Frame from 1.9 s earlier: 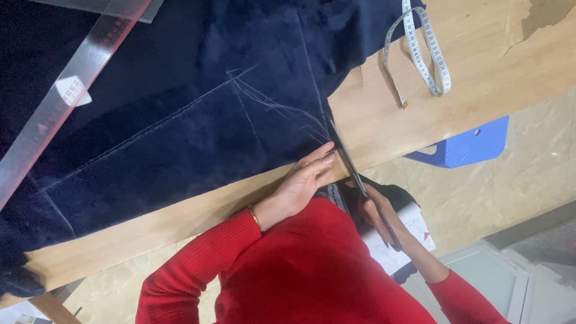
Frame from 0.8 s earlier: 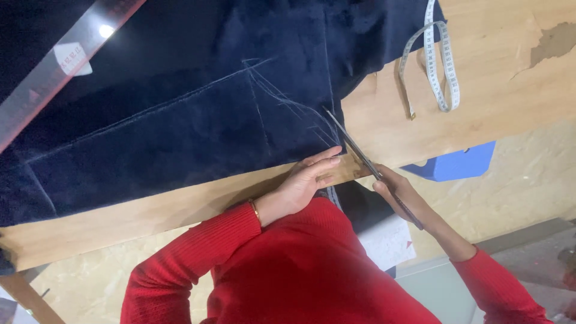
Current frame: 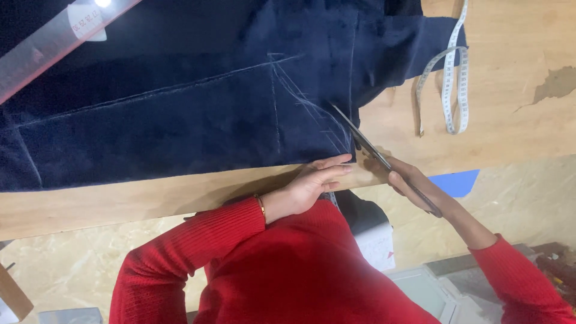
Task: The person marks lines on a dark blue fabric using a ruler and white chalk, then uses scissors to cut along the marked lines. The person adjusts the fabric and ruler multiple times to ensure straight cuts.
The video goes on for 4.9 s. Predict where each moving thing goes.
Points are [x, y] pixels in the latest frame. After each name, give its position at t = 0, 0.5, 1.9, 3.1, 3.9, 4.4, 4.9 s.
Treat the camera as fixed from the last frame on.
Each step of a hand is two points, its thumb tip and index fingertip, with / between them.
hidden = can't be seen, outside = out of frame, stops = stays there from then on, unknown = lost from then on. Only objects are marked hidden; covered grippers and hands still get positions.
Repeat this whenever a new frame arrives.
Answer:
large tailor's scissors: [388, 166] [389, 152] [375, 137] [356, 142] [338, 141] [328, 135] [326, 133]
left hand: [351, 168]/[352, 153] [352, 169]/[352, 154] [352, 170]/[353, 155] [346, 169]/[349, 158] [340, 170]/[339, 165] [334, 171]/[336, 166] [334, 171]/[334, 164]
right hand: [385, 163]/[363, 163] [381, 156]/[366, 145] [364, 144]/[367, 149] [353, 145]/[355, 155] [336, 140]/[334, 158] [326, 139]/[324, 159] [326, 136]/[325, 157]

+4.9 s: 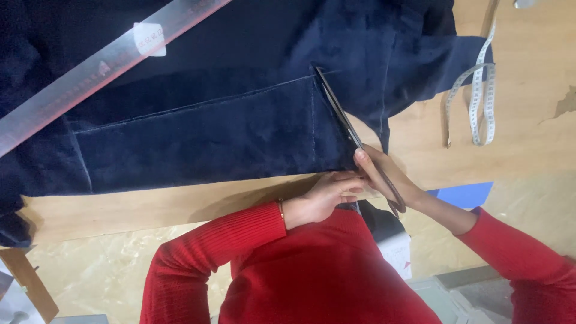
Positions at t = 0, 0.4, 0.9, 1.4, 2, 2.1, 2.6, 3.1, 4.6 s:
large tailor's scissors: [359, 144] [360, 143] [393, 99] [375, 49] [375, 51] [376, 50] [358, 55] [344, 59] [282, 75]
left hand: [372, 181]/[368, 174] [369, 184]/[360, 173] [352, 145]/[338, 102] [351, 141]/[337, 97] stops
right hand: [360, 147]/[356, 167] [360, 148]/[358, 168] [385, 109]/[388, 105] [384, 61]/[372, 67] [381, 62]/[391, 63] [383, 61]/[391, 61] [363, 69]/[359, 65] [345, 74]/[343, 67] [280, 85]/[302, 87]

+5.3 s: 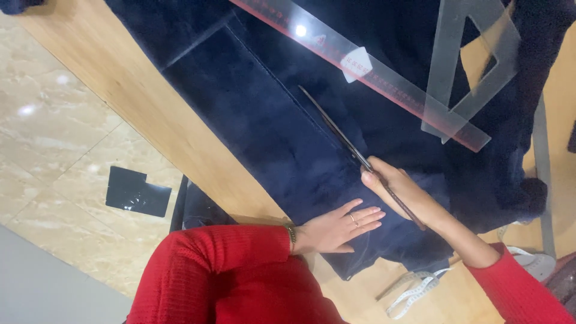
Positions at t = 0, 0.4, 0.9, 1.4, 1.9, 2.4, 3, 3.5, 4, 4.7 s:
large tailor's scissors: [365, 163] [350, 144] [331, 126] [326, 118] [311, 104] [300, 94] [309, 199] [117, 193] [95, 173] [141, 191]
left hand: [355, 250]/[380, 223] [354, 250]/[379, 223] [353, 255]/[380, 223] [353, 253]/[379, 222] [352, 255]/[377, 223] [352, 254]/[377, 223] [274, 217]/[288, 201] [88, 68]/[110, 61] [70, 9]/[112, 25] [82, 5]/[142, 31]
right hand: [362, 171]/[366, 183] [345, 151]/[350, 165] [325, 140]/[335, 152] [317, 130]/[335, 144] [303, 114]/[325, 132] [293, 107]/[318, 124] [303, 229]/[301, 197] [101, 239]/[125, 193] [65, 225]/[114, 183] [134, 178]/[139, 180]

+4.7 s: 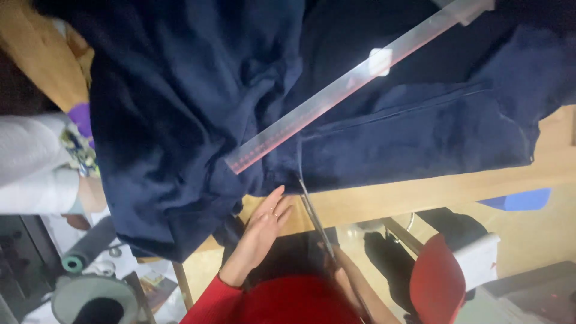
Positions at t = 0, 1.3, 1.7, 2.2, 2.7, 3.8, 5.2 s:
large tailor's scissors: [329, 248] [308, 230] [307, 226] [311, 224] [314, 218] [314, 200] [318, 197]
left hand: [270, 213]/[281, 190] [263, 205]/[283, 180] [256, 207]/[279, 184] [265, 207]/[285, 181] [262, 204]/[284, 183] [256, 207]/[285, 185] [258, 207]/[286, 183]
right hand: [318, 247]/[320, 244] [305, 239]/[294, 239] [302, 236]/[291, 233] [302, 244]/[288, 241] [299, 238]/[289, 228] [302, 219]/[284, 217] [305, 215]/[290, 225]

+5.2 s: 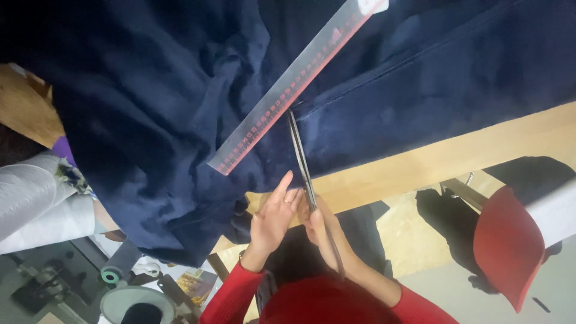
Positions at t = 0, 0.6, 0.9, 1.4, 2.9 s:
large tailor's scissors: [312, 200] [517, 189] outside outside outside
long clear ruler with red markings: [324, 50] [324, 50] [324, 50] [434, 11] [161, 49]
left hand: [257, 212]/[292, 174] [260, 222]/[246, 188] [342, 195]/[337, 182] [361, 58]/[342, 40] [329, 87]/[318, 80]
right hand: [313, 212]/[303, 222] [509, 210]/[465, 175] outside/[575, 137] outside outside

